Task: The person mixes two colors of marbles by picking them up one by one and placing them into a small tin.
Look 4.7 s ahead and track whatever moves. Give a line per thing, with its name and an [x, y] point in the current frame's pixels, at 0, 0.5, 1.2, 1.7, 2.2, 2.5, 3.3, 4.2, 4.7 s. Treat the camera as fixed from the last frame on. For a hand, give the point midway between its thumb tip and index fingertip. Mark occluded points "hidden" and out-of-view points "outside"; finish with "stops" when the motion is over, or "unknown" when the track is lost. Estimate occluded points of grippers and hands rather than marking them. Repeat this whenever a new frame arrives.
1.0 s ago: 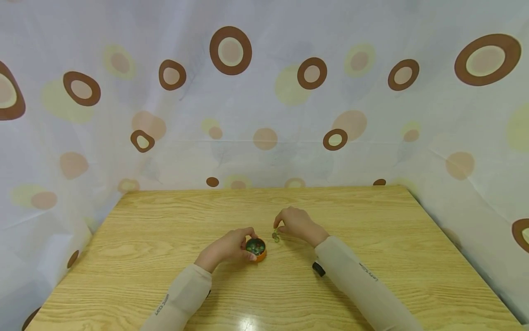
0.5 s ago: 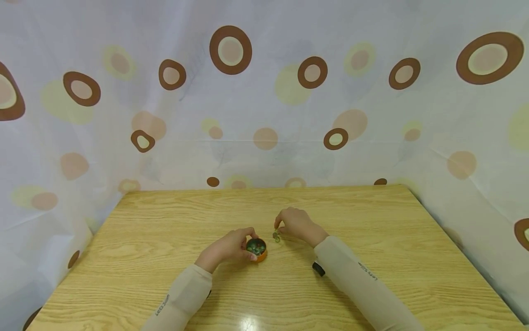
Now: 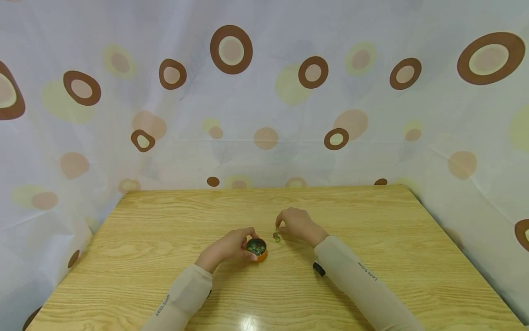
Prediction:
small glass marble: [277, 229] [278, 228] [274, 226] [266, 233] [260, 242] [258, 245] hidden hidden hidden
right hand: [283, 227] [284, 226] [279, 225] [272, 231] [266, 240] [264, 244] [266, 239] [279, 227] [280, 228]

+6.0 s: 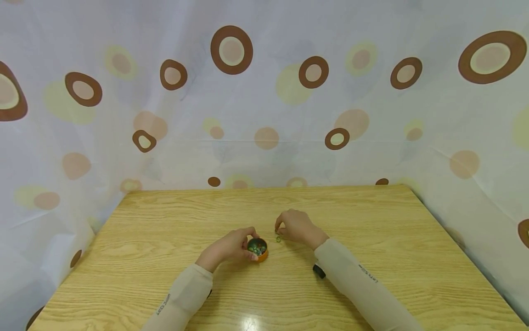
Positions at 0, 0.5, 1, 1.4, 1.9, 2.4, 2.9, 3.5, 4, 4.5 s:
small glass marble: [277, 232] [278, 230] [275, 232] [268, 237] [263, 242] [262, 245] hidden hidden hidden hidden
right hand: [282, 229] [283, 228] [281, 230] [274, 235] [269, 241] [268, 242] [272, 234] [280, 231] [284, 236] [283, 237]

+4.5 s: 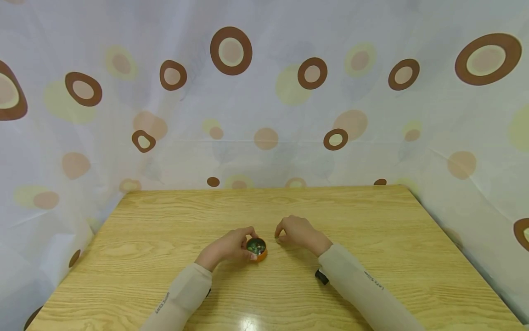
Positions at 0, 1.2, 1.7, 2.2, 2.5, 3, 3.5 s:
small glass marble: [277, 239] [269, 233] [264, 235] [259, 241] [257, 243] [257, 244] hidden
right hand: [282, 237] [275, 232] [271, 234] [266, 239] [263, 241] [263, 239] [269, 237]

